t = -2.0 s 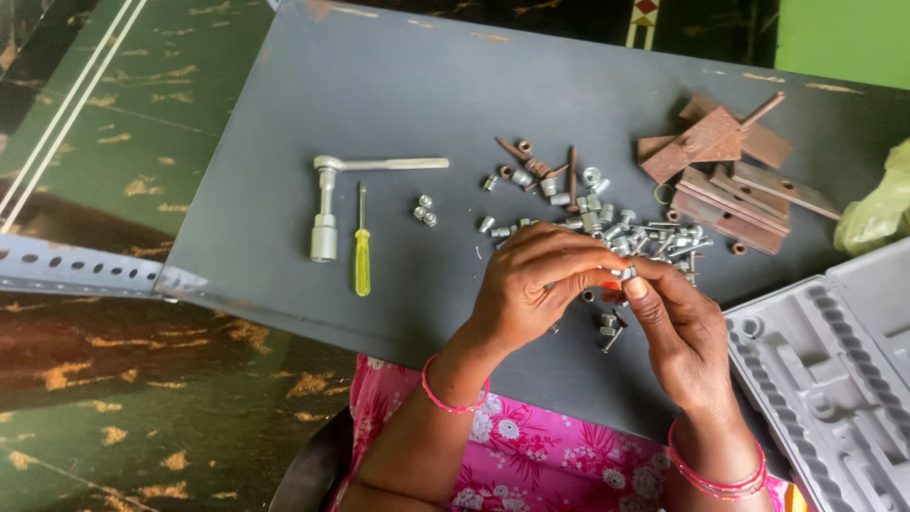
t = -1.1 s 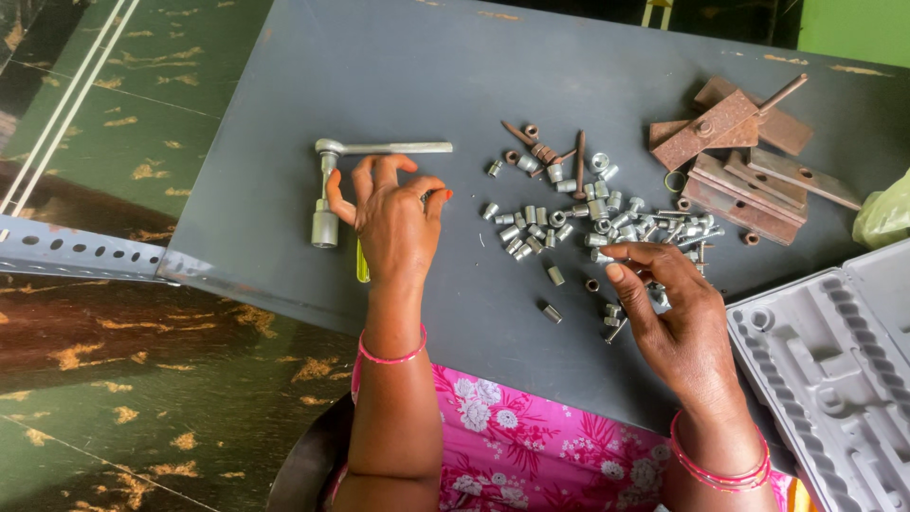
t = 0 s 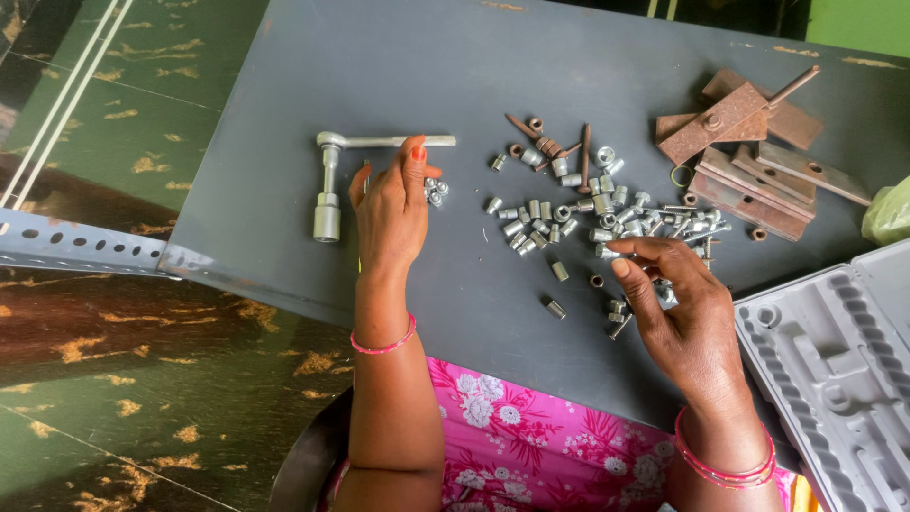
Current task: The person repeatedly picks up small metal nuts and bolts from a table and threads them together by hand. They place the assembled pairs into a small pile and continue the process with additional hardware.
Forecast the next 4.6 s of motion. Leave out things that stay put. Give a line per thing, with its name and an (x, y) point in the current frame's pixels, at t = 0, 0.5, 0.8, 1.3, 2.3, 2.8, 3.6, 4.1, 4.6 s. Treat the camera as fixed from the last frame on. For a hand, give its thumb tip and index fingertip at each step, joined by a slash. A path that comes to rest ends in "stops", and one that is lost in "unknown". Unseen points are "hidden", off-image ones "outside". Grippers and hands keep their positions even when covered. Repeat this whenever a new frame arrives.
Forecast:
silver nut and bolt pair: hidden hidden hidden hidden hidden hidden (625, 308) (652, 282) (650, 274)
left hand: (413, 151)/(423, 141) (411, 154)/(417, 149) (441, 189)/(413, 147) (439, 208)/(426, 153) (424, 210)/(412, 159) (406, 206)/(405, 151) (618, 277)/(622, 251) (631, 269)/(650, 253) (627, 268)/(644, 253)
right hand: (616, 266)/(619, 245) (615, 267)/(619, 246) (617, 268)/(621, 246) (616, 268)/(621, 246) (615, 269)/(619, 247) (639, 260)/(639, 244) (623, 325)/(638, 298) (648, 302)/(667, 262) (646, 293)/(676, 264)

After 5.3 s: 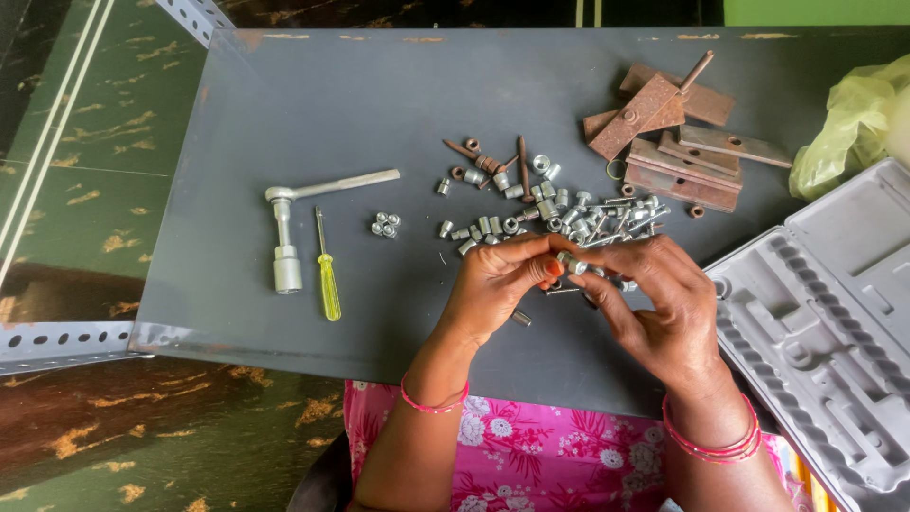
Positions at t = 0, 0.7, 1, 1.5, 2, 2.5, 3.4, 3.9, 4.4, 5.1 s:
silver nut and bolt pair: (574, 265) (576, 263) (577, 262) (578, 261) (580, 263) (580, 263) (583, 264) (579, 257) (530, 283) (381, 255)
left hand: (557, 264)/(572, 249) (561, 265)/(572, 245) (558, 261)/(572, 243) (557, 261)/(570, 244) (558, 260)/(574, 244) (567, 267)/(555, 205) (568, 263)/(568, 244) (558, 258)/(564, 236) (428, 209)/(449, 191) (187, 228)/(223, 206)
right hand: (573, 281)/(590, 255) (580, 278)/(601, 260) (585, 287)/(608, 271) (583, 279)/(597, 258) (579, 275)/(593, 256) (582, 276)/(599, 252) (580, 277)/(595, 253) (583, 272)/(596, 250) (535, 295)/(533, 274) (392, 268)/(377, 248)

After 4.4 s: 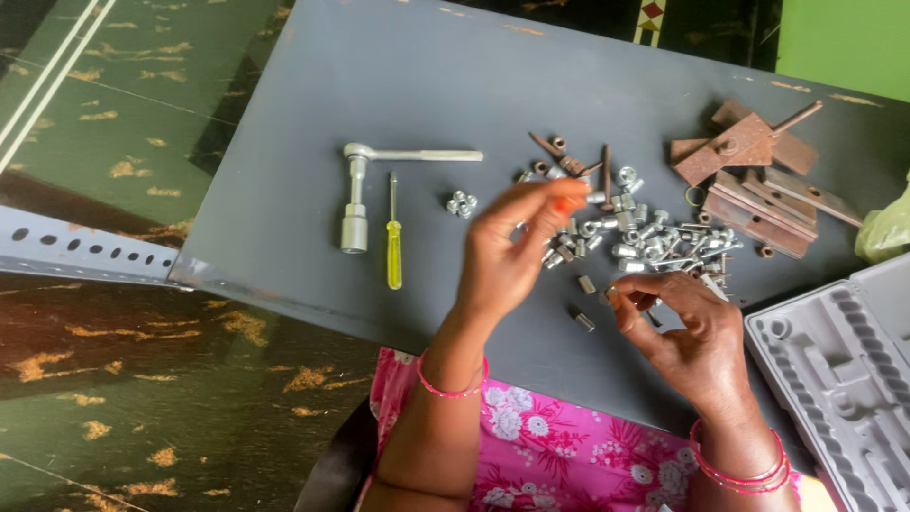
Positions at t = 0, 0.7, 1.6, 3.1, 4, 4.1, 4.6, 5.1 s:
silver nut and bolt pair: (610, 293) (463, 240) (454, 222) stops
silver nut and bolt pair: hidden hidden hidden (687, 291) (688, 297) (690, 298) (683, 272) (694, 272)
left hand: (558, 200)/(577, 187) (314, 170)/(346, 156) (316, 171)/(350, 156) (694, 297)/(696, 278) (672, 284)/(689, 273) (671, 289)/(684, 283) (663, 268)/(671, 254) (669, 270)/(675, 257)
right hand: (619, 304)/(622, 285) (474, 254)/(465, 231) (475, 221)/(473, 203) (681, 303)/(683, 286) (690, 305)/(685, 282) (693, 303)/(686, 284) (696, 288)/(711, 261) (706, 288)/(721, 265)

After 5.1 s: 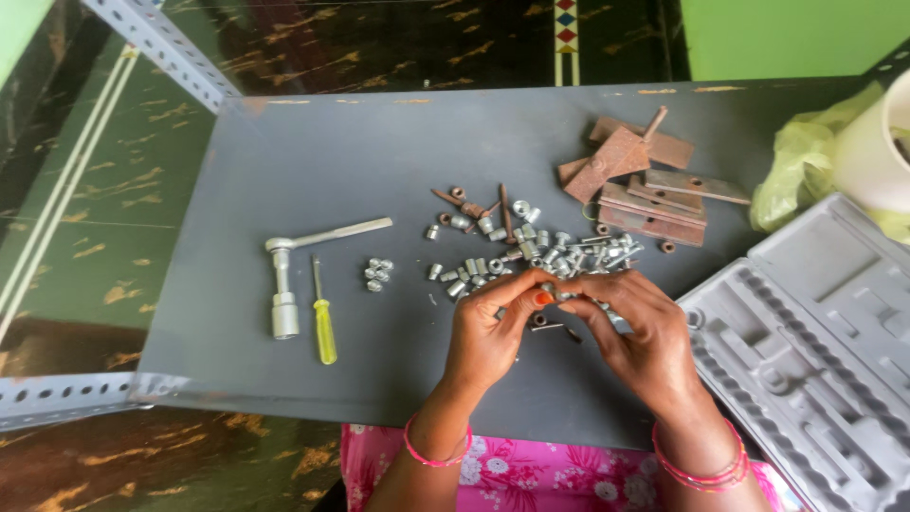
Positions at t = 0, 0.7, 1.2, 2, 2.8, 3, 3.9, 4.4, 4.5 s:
silver nut and bolt pair: (559, 293) (528, 268) (535, 272) (549, 279) (518, 285) (528, 295) (530, 295) (532, 293) (524, 290)
left hand: (544, 293)/(549, 279) (509, 265)/(508, 252) (510, 264)/(508, 248) (529, 278)/(531, 259) (509, 288)/(515, 273) (513, 293)/(515, 272) (511, 293)/(522, 277) (509, 292)/(520, 276) (503, 288)/(513, 271)
right hand: (566, 308)/(570, 285) (550, 289)/(551, 256) (525, 280)/(533, 243) (570, 299)/(573, 262) (556, 302)/(553, 296) (540, 309)/(545, 298) (562, 301)/(562, 290) (550, 296)/(555, 286) (539, 306)/(553, 284)

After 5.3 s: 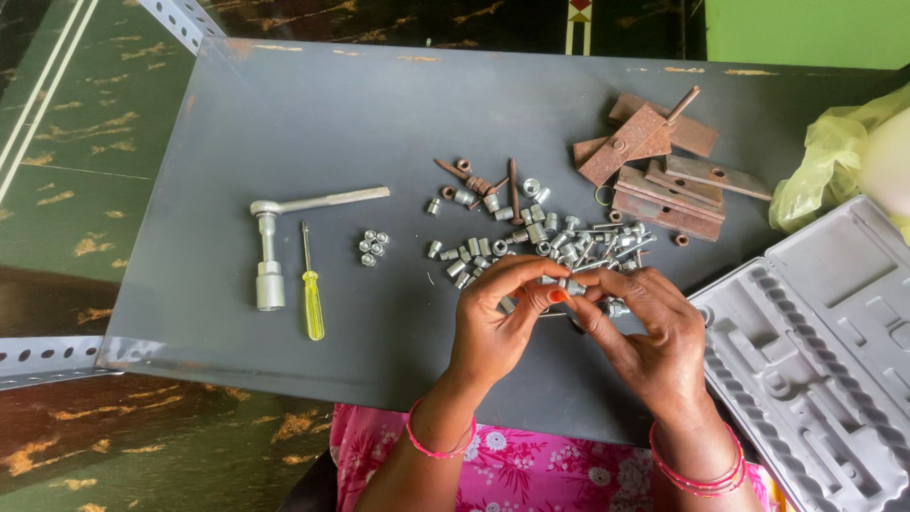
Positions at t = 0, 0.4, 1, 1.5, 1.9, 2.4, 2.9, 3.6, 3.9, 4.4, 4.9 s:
silver nut and bolt pair: (570, 286) (574, 285) (570, 284) (576, 290) (572, 290) (569, 294) (525, 291) (389, 242) stops
left hand: (560, 284)/(564, 263) (560, 282)/(565, 265) (553, 288)/(556, 262) (556, 283)/(566, 267) (555, 282)/(560, 277) (541, 281)/(552, 271) (295, 247)/(337, 227) (202, 274)/(245, 256) (203, 272)/(247, 257) (213, 270)/(257, 258) (222, 267)/(266, 255)
right hand: (574, 306)/(587, 278) (576, 301)/(590, 276) (575, 302)/(588, 276) (574, 305)/(588, 277) (573, 306)/(586, 280) (566, 309)/(578, 281) (532, 308)/(534, 280) (395, 254)/(395, 235) (396, 250)/(405, 235) (398, 251)/(405, 237) (415, 247)/(415, 234)

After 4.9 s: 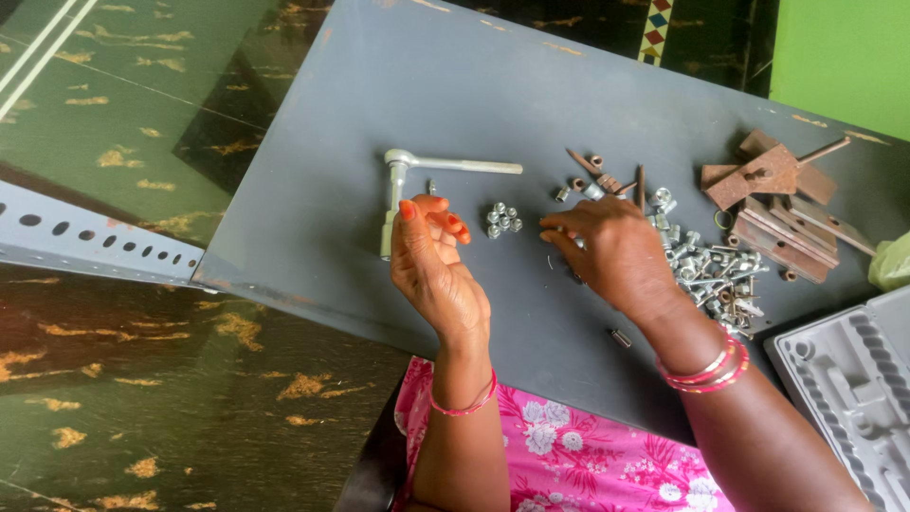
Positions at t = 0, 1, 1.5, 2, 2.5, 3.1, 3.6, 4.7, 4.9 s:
silver nut and bolt pair: hidden hidden (725, 317) (721, 313) (708, 303) (709, 299) (711, 301) (504, 225) (503, 220)
left hand: (403, 213)/(440, 211) (660, 253)/(665, 237) (693, 282)/(701, 271) (710, 312)/(705, 291) (683, 300)/(696, 280) (691, 298)/(695, 279) (685, 294)/(710, 278) (408, 176)/(431, 162) (414, 177)/(434, 161)
right hand: (550, 237)/(551, 224) (755, 310)/(743, 291) (728, 326)/(727, 313) (726, 332)/(733, 301) (713, 323)/(722, 290) (710, 320)/(737, 290) (710, 321)/(734, 297) (509, 235)/(513, 217) (505, 232)/(520, 213)

